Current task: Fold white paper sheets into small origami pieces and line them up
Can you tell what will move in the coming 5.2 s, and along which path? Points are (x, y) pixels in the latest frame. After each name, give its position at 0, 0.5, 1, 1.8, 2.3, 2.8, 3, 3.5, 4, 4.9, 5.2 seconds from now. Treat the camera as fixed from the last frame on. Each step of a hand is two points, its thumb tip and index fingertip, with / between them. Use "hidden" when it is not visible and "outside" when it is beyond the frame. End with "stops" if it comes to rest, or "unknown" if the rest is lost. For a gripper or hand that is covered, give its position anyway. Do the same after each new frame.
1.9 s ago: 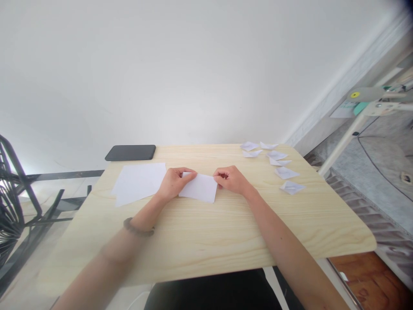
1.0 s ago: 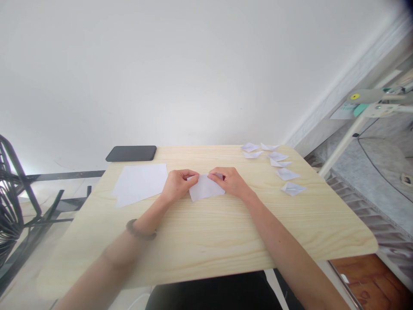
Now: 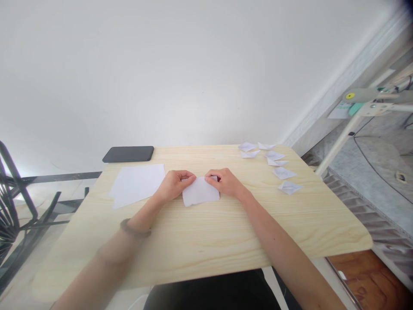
white paper sheet being folded: (201, 191) (199, 190) (210, 188) (197, 191) (200, 190) (199, 189) (199, 190) (197, 192) (197, 192) (198, 193) (199, 198)
left hand: (196, 178)/(196, 183) (195, 177)/(194, 182) (192, 179)/(195, 183) (196, 178)/(195, 183) (197, 178)/(196, 181) (194, 180)/(196, 177) (195, 180)/(198, 177) (195, 179)/(198, 179) (195, 179)/(199, 180) (199, 181)/(198, 180) (203, 182)/(200, 184)
right hand: (209, 179)/(208, 183) (213, 175)/(213, 182) (218, 174)/(219, 180) (213, 178)/(211, 183) (207, 177)/(209, 179) (207, 180)/(206, 179) (212, 182)/(204, 179) (212, 187)/(200, 184) (215, 188)/(201, 185) (215, 187)/(209, 189) (208, 185)/(205, 187)

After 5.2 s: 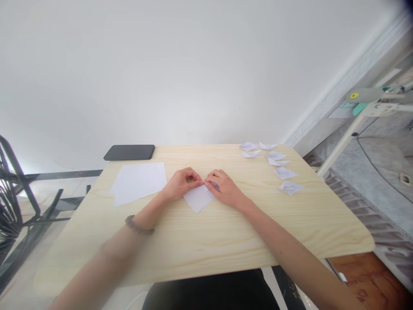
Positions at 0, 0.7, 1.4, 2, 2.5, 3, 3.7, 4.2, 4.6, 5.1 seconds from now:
right hand: (208, 184)/(206, 186) (214, 187)/(218, 193) (209, 189)/(215, 196) (217, 189)/(224, 195) (215, 189)/(221, 195) (216, 186)/(220, 192) stops

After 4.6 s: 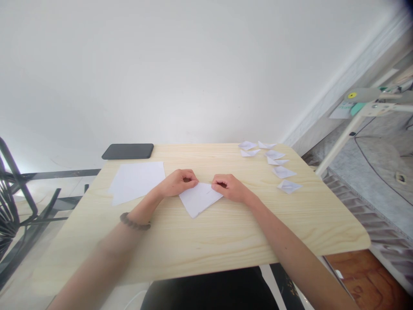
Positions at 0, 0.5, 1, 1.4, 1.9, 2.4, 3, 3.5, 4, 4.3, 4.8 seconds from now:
white paper sheet being folded: (199, 198) (199, 198) (200, 193) (203, 190) (205, 174) stops
left hand: (198, 183)/(197, 188) (197, 182)/(198, 187) (192, 183)/(201, 183) (197, 182)/(202, 182) (197, 183)/(202, 180) (200, 185)/(204, 179) (198, 189)/(209, 180) (199, 189)/(208, 184) (198, 189)/(207, 182) stops
right hand: (215, 187)/(218, 192) (215, 185)/(217, 191) (216, 181)/(216, 185) (215, 182)/(216, 174) (211, 189)/(208, 189) (213, 178)/(214, 182) (212, 177)/(217, 178) (215, 177)/(216, 179) (218, 181)/(216, 180) (215, 183)/(213, 182) (213, 179)/(216, 181)

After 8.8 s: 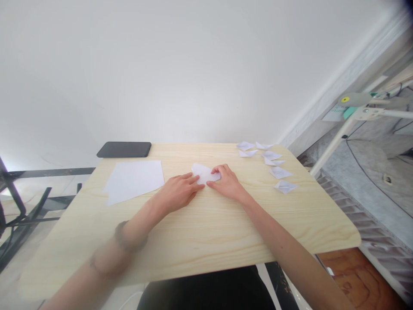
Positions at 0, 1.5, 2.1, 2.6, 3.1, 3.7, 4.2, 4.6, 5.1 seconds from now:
left hand: (197, 191)/(205, 188) (197, 183)/(200, 170) (198, 183)/(201, 176) (198, 183)/(201, 180) (198, 183)/(199, 182) (193, 179)/(192, 178) (199, 184)/(200, 174) (200, 181)/(196, 167) (202, 181)/(197, 174)
right hand: (210, 182)/(212, 174) (209, 184)/(207, 168) (209, 184)/(206, 179) (210, 185)/(204, 181) (214, 180)/(214, 184) (210, 183)/(211, 178) (211, 185)/(211, 181) (211, 180)/(212, 164) (210, 181)/(212, 180)

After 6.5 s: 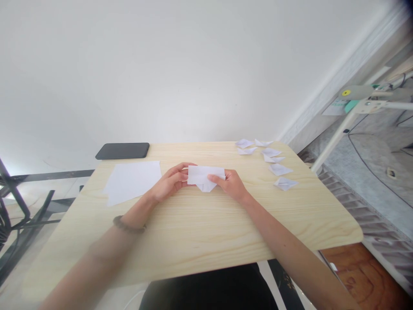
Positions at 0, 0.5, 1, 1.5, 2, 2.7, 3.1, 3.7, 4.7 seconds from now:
white paper sheet being folded: (206, 177) (201, 178) (200, 179) (201, 179) (200, 177) (201, 172) (201, 170) (199, 174) (201, 176)
left hand: (192, 176)/(199, 168) (196, 177)/(198, 177) (195, 177)/(198, 175) (197, 180)/(197, 181) (191, 175)/(190, 181) (193, 173)/(194, 175) (192, 171)/(192, 172) (190, 171)/(190, 168) (187, 182)/(195, 181)
right hand: (211, 177)/(208, 178) (214, 180)/(211, 187) (216, 183)/(210, 188) (214, 180)/(216, 189) (220, 179)/(214, 186) (214, 170)/(216, 176) (214, 170)/(216, 173) (214, 173)/(215, 178) (217, 178)/(210, 174)

